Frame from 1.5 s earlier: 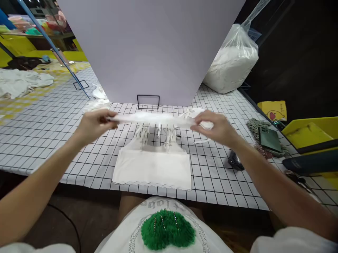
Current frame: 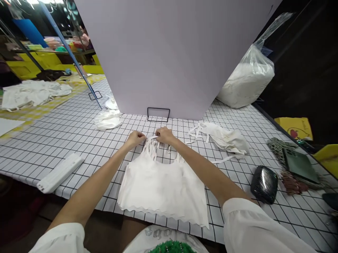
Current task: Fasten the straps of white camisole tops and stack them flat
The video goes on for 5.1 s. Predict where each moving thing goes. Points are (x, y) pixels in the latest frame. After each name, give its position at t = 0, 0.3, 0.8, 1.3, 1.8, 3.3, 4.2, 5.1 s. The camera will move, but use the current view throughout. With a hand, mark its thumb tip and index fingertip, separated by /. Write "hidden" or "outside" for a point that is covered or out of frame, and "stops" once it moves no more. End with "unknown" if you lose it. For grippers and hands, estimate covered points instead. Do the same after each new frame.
white camisole top: (163, 187) (162, 188) (162, 190) (164, 198) (163, 200) (164, 195) stops
left hand: (147, 137)/(146, 139) (148, 129)/(148, 133) (140, 140)/(138, 141) (150, 185)/(149, 185) (154, 163)/(155, 168) (149, 175)/(146, 173) (151, 172)/(145, 175) (151, 172)/(143, 176)
right hand: (157, 137)/(157, 137) (157, 131)/(152, 131) (156, 139)/(152, 139) (146, 170)/(145, 178) (146, 186)/(151, 189) (155, 167)/(155, 169) (146, 170)/(147, 173) (149, 168)/(151, 172)

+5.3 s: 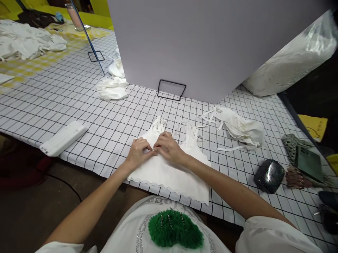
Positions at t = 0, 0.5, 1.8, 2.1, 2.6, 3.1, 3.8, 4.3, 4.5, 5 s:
white camisole top: (168, 173) (169, 173) (169, 168) (172, 168) (169, 167) (169, 167) (167, 166) (174, 168) (175, 169) (178, 174)
left hand: (159, 150)/(149, 153) (158, 149)/(149, 153) (152, 155)/(149, 150) (154, 157)/(155, 141) (161, 147)/(163, 132) (184, 132)/(184, 130) (183, 126)/(182, 125) (203, 115)/(203, 114) (205, 118)/(204, 117) (215, 145)/(212, 156)
right hand: (155, 146)/(155, 151) (155, 146)/(155, 151) (154, 115)/(162, 121) (162, 129)/(156, 121) (195, 128)/(192, 127) (192, 129)/(191, 128) (195, 120)/(193, 123) (209, 112)/(204, 119) (211, 120)/(209, 125) (219, 156)/(211, 151)

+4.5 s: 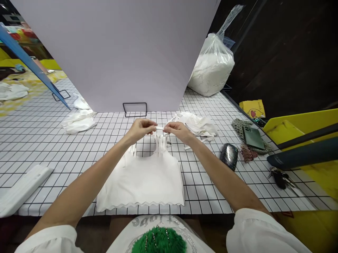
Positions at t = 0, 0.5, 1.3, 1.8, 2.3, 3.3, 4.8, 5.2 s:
white camisole top: (145, 181) (142, 190) (146, 192) (139, 187) (146, 187) (140, 179) (136, 177) (135, 178)
left hand: (158, 128)/(158, 127) (168, 148)/(171, 158) (170, 154)/(175, 158) (173, 159)/(172, 159) (167, 156)/(166, 160) (154, 171)/(153, 173) stops
right hand: (164, 129)/(165, 132) (173, 156)/(167, 154) (177, 156)/(169, 158) (172, 147)/(165, 148) (165, 157)/(165, 159) (158, 164)/(159, 169) (153, 166)/(153, 167) (152, 166)/(153, 168)

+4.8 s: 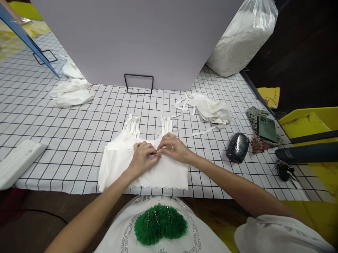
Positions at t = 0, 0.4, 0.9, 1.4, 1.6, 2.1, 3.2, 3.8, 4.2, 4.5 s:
white camisole top: (145, 168) (145, 169) (144, 169) (148, 166) (148, 168) (149, 182) stops
white camisole top: (211, 109) (211, 109) (211, 109) (211, 109) (211, 109) (211, 109) (210, 107) (224, 101) (242, 83) (249, 60)
left hand: (158, 154)/(157, 157) (158, 154)/(158, 157) (158, 154)/(158, 158) (158, 158)/(158, 155) (158, 157)/(158, 154) (139, 181)/(131, 154) unknown
right hand: (158, 151)/(158, 152) (157, 150)/(158, 152) (161, 151)/(161, 155) (163, 124)/(174, 131) (164, 114)/(173, 122) (165, 184)/(165, 157) (229, 99)/(227, 103) (257, 77)/(253, 83) (308, 42)/(294, 53) outside/(323, 2)

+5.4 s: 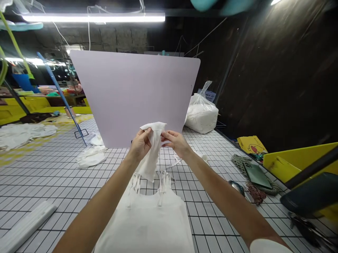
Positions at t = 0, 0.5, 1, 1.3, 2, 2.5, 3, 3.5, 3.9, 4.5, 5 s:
white camisole top: (152, 148) (147, 148) (158, 140) (156, 151) (157, 141) (149, 159) (146, 194) (146, 225) (145, 222) (148, 227) (143, 222)
left hand: (151, 128)/(150, 126) (143, 126)/(141, 124) (137, 116)/(141, 121) (155, 140)/(155, 138) (126, 128)/(125, 129) (123, 152)/(121, 152) (105, 209)/(111, 205) (94, 247)/(107, 245) (101, 226)/(111, 224) (133, 168)/(131, 169) (131, 169)/(130, 168)
right hand: (164, 131)/(162, 137) (151, 131)/(148, 136) (144, 124)/(148, 126) (158, 114)/(162, 116) (185, 122)/(187, 121) (172, 152)/(176, 151) (184, 197)/(182, 199) (188, 240)/(187, 250) outside/(174, 216) (140, 170)/(135, 163) (136, 173)/(139, 177)

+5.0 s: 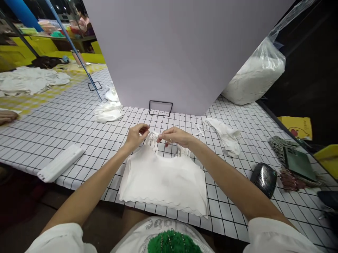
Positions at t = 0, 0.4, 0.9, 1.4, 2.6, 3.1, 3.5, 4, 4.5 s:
left hand: (150, 132)/(150, 131) (154, 147)/(157, 148) (154, 151)/(153, 152) (148, 167)/(145, 165) (150, 166)/(147, 170) (151, 166)/(150, 168) (151, 168)/(149, 170) (153, 167)/(149, 170) (151, 169)/(146, 168)
right hand: (158, 137)/(160, 142) (153, 136)/(156, 142) (151, 151)/(150, 152) (155, 156)/(156, 160) (151, 161)/(152, 165) (155, 162)/(155, 166) (154, 162)/(154, 166) (152, 162)/(152, 166) (146, 139)/(152, 142)

